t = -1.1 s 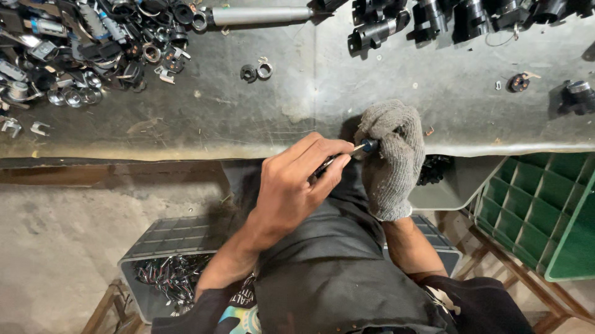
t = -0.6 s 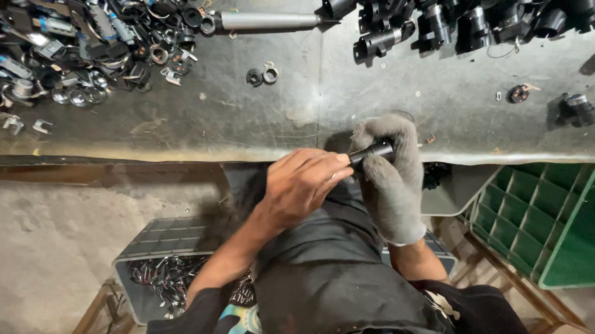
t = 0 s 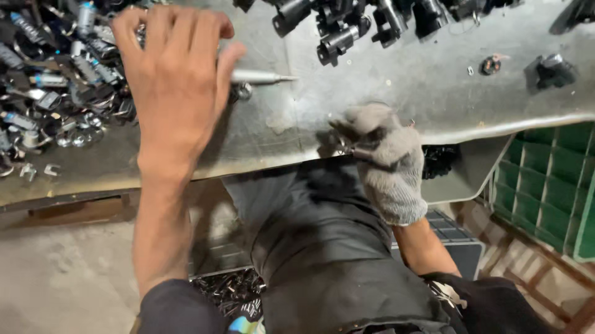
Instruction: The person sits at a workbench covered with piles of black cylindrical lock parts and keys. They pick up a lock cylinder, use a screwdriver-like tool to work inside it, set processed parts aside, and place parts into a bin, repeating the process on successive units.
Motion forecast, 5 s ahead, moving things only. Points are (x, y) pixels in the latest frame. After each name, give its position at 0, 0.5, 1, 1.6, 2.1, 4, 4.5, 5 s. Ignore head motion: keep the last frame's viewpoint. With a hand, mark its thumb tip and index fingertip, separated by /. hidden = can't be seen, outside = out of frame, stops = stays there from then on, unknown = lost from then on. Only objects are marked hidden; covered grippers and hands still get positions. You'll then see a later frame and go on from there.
silver screwdriver: (244, 76) (230, 130) (210, 209) (275, 223) (293, 206) (118, 220) (176, 192) (220, 112)
black lock cylinder: (370, 139) (364, 166) (341, 192) (340, 189) (340, 191) outside (340, 119) hidden
silver metal ring: (244, 92) (244, 92) (244, 92) (244, 92) (244, 92) (244, 92) (244, 92) (244, 116)
left hand: (245, 63)/(224, 39) (230, 72)/(211, 46) (249, 201)/(257, 188) (317, 206)/(306, 189) (327, 195)/(317, 188) (110, 212)/(144, 206) (187, 179)/(177, 163) (253, 128)/(239, 102)
right hand: (367, 182)/(384, 156) (346, 176)/(348, 145) (323, 206)/(314, 174) (333, 200)/(322, 172) (332, 198)/(324, 172) (17, 37)/outside (319, 136)/(321, 98) (428, 170)/(442, 156)

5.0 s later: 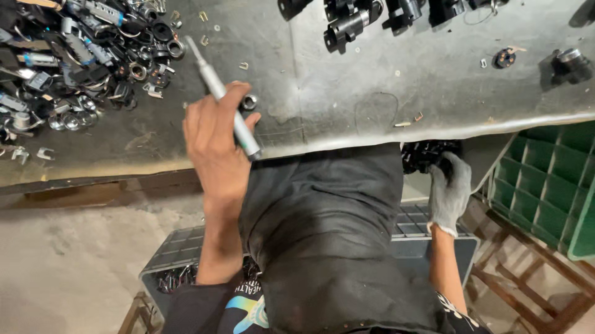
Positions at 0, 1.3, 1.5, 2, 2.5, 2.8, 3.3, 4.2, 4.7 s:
silver screwdriver: (223, 97) (12, 53) outside (282, 126) (272, 163) (233, 158) (244, 140) (251, 118) (341, 150)
black lock cylinder: hidden hidden hidden (363, 124) (356, 160) (357, 172) (373, 142) (408, 101) (384, 111)
pair of black-headed keys: hidden hidden hidden (336, 122) (330, 131) (326, 138) (318, 150) (293, 81) (293, 81)
right hand: (433, 164)/(449, 150) (336, 79)/(317, 53) (346, 75)/(332, 40) (369, 132)/(358, 103) (350, 175)/(344, 150) (354, 180)/(342, 153) (393, 156)/(370, 121) (415, 115)/(410, 85) (383, 129)/(388, 96)

